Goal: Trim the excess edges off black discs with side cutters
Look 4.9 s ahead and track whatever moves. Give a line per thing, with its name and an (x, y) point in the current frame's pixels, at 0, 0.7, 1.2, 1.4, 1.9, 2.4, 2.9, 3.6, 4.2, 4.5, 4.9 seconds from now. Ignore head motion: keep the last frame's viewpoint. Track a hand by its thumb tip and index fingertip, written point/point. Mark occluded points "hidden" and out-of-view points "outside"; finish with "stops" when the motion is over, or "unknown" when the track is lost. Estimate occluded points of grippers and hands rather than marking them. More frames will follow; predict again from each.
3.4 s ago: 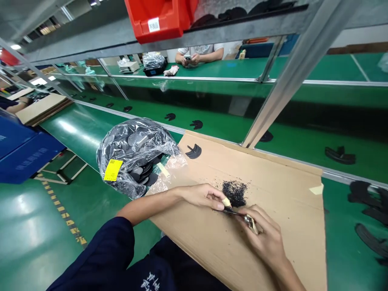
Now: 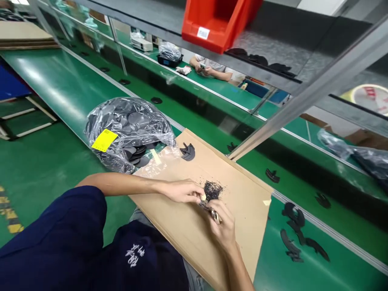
yellow-handled side cutters: (214, 214) (222, 204) (222, 206) (220, 206) (221, 205) (219, 206) (225, 208) (226, 209) (222, 210) stops
curved black piece with stem: (205, 205) (212, 195) (212, 196) (209, 197) (211, 196) (211, 198) (217, 200) (218, 198) stops
black oval disc: hidden hidden hidden hidden (186, 179) (184, 198) (203, 182) (202, 186) (206, 195) stops
bunch of black discs: (137, 154) (144, 157) (146, 154) (149, 158) (158, 159) (150, 158) stops
left hand: (199, 196)/(199, 201) (152, 157)/(152, 150) (159, 143)/(157, 133) (161, 153)/(160, 145) (156, 158)/(159, 155) (182, 202)/(183, 198) (209, 186)/(209, 171) (207, 186)/(203, 181) (206, 191)/(205, 186) (207, 190)/(202, 186) (209, 192)/(207, 189)
right hand: (208, 208)/(205, 205) (212, 196)/(214, 201) (212, 197)/(213, 202) (211, 197)/(212, 200) (211, 197)/(212, 200) (209, 197)/(211, 203) (217, 198)/(215, 201) (216, 198)/(215, 203) (211, 200)/(210, 201) stops

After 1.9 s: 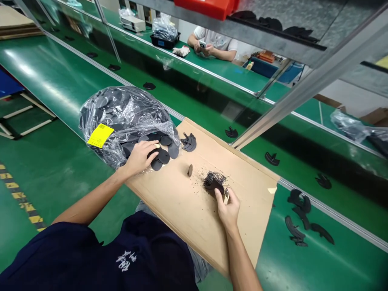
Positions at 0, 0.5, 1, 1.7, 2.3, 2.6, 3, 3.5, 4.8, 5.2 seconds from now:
yellow-handled side cutters: (226, 195) (225, 196) (231, 198) (231, 198) (227, 200) (226, 201) (226, 201) (224, 203) (217, 197) (216, 199)
black oval disc: (190, 171) (188, 190) (207, 173) (206, 177) (211, 186) (211, 187) (211, 187) (209, 189) (206, 188) (205, 190)
bunch of black discs: (159, 152) (151, 151) stops
left hand: (157, 150)/(160, 148) (186, 193)/(187, 189) (213, 177)/(213, 161) (211, 177)/(206, 172) (211, 181)/(209, 176) (211, 181)/(206, 177) (213, 182)/(211, 180) (211, 195)/(215, 189) (210, 195)/(213, 189) (210, 196)/(212, 193)

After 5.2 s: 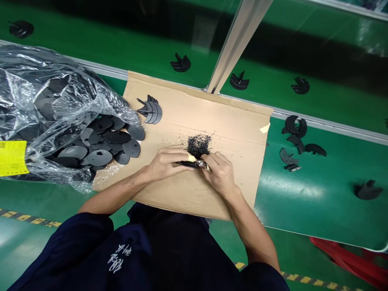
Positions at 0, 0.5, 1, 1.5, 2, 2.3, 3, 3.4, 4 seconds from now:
yellow-handled side cutters: (205, 165) (209, 164) (205, 170) (212, 153) (216, 158) (210, 164) (207, 163) (207, 163) (206, 167)
curved black piece with stem: (189, 164) (188, 163) (192, 160) (191, 155) (192, 156) (193, 163) (192, 162) (191, 162) (191, 169)
black oval disc: (186, 163) (186, 163) (191, 160) (186, 153) (188, 156) (190, 162) (189, 162) (188, 162) (187, 168)
left hand: (194, 167)/(196, 163) (195, 168)/(194, 161) (190, 161)/(194, 157) (187, 152)/(189, 149) (189, 156)/(188, 155) (189, 157)/(190, 159) (189, 157)/(190, 160) (190, 159)/(190, 160) (190, 165)/(189, 167)
right hand: (201, 160)/(197, 159) (202, 160)/(199, 161) (200, 163)/(197, 162) (209, 156)/(205, 146) (213, 156)/(212, 146) (207, 163)/(204, 153) (204, 162)/(200, 150) (204, 163)/(201, 150) (203, 167)/(199, 155)

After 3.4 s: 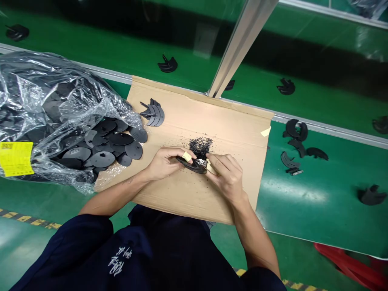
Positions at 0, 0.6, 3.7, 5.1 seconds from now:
yellow-handled side cutters: (209, 166) (207, 170) (229, 166) (229, 166)
curved black piece with stem: (193, 165) (192, 172) (158, 177) (190, 166)
black oval disc: (190, 165) (189, 171) (156, 175) (187, 160)
left hand: (192, 161)/(191, 163) (191, 167)/(190, 169) (157, 173)/(158, 173) (178, 152)/(185, 155)
right hand: (205, 165)/(202, 153) (204, 170)/(200, 158) (207, 237)/(195, 230) (195, 160)/(189, 160)

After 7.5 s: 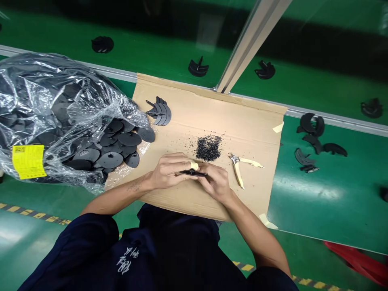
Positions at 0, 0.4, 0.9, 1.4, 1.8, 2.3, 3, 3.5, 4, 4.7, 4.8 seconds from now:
yellow-handled side cutters: (239, 165) (239, 165) (232, 163) (229, 155) (218, 163) (219, 165) (218, 161) (226, 164) (213, 179) (219, 167) (219, 167)
curved black piece with stem: (193, 173) (191, 162) (197, 169) (199, 158) (196, 157) (197, 160) (198, 159) (197, 154) (201, 160) (202, 165) (202, 165)
black oval disc: (191, 172) (188, 160) (194, 169) (196, 158) (194, 157) (195, 160) (195, 159) (195, 154) (199, 160) (199, 165) (199, 165)
left hand: (199, 178)/(200, 170) (194, 162)/(196, 152) (203, 170)/(207, 162) (204, 159)/(207, 152) (201, 161)/(201, 154) (201, 165)/(203, 157) (201, 164)/(203, 154) (199, 156)/(197, 149) (197, 158)/(204, 153) (200, 165)/(204, 159) (200, 166)/(205, 160)
right hand: (196, 173)/(194, 174) (201, 171)/(204, 153) (232, 170)/(235, 155) (229, 161)/(231, 141) (211, 168)/(212, 152) (211, 169)/(212, 154) (213, 163)/(214, 151) (217, 167)/(218, 154) (205, 183)/(206, 167) (214, 170)/(215, 152) (213, 170)/(214, 152)

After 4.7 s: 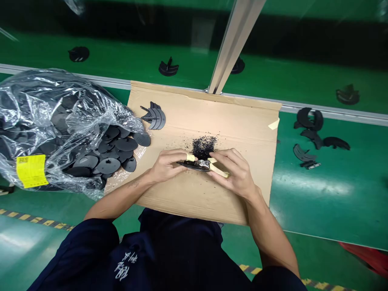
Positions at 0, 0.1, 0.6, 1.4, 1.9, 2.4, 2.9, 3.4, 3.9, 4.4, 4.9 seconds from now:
yellow-handled side cutters: (213, 167) (213, 167) (211, 169) (214, 170) (212, 171) (221, 157) (229, 152) (243, 149) (248, 150) (220, 155) (226, 155)
curved black piece with stem: (194, 166) (194, 166) (195, 171) (196, 174) (197, 175) (194, 162) (146, 72) (114, 57) stops
black oval disc: (192, 166) (192, 166) (192, 171) (193, 174) (194, 175) (191, 162) (145, 72) (114, 57) stops
curved black piece with stem: (169, 69) (169, 69) (169, 69) (169, 69) (169, 69) (169, 69) (169, 69) (169, 69) (135, 45) (190, 180) (204, 179)
left hand: (193, 166)/(198, 160) (193, 167)/(198, 160) (192, 169)/(197, 164) (192, 171)/(201, 163) (192, 171)/(201, 166) (192, 163)/(193, 155) (153, 81)/(153, 69) (159, 57)/(153, 50) (164, 65)/(170, 59) (163, 150)/(162, 147) (133, 130)/(136, 122)
right hand: (208, 171)/(207, 152) (208, 170)/(207, 152) (207, 171)/(206, 158) (207, 177)/(207, 157) (207, 176)/(207, 158) (217, 159)/(220, 149) (225, 152)/(228, 140) (235, 147)/(239, 132) (233, 147)/(236, 143) (204, 162)/(207, 151) (209, 160)/(211, 149)

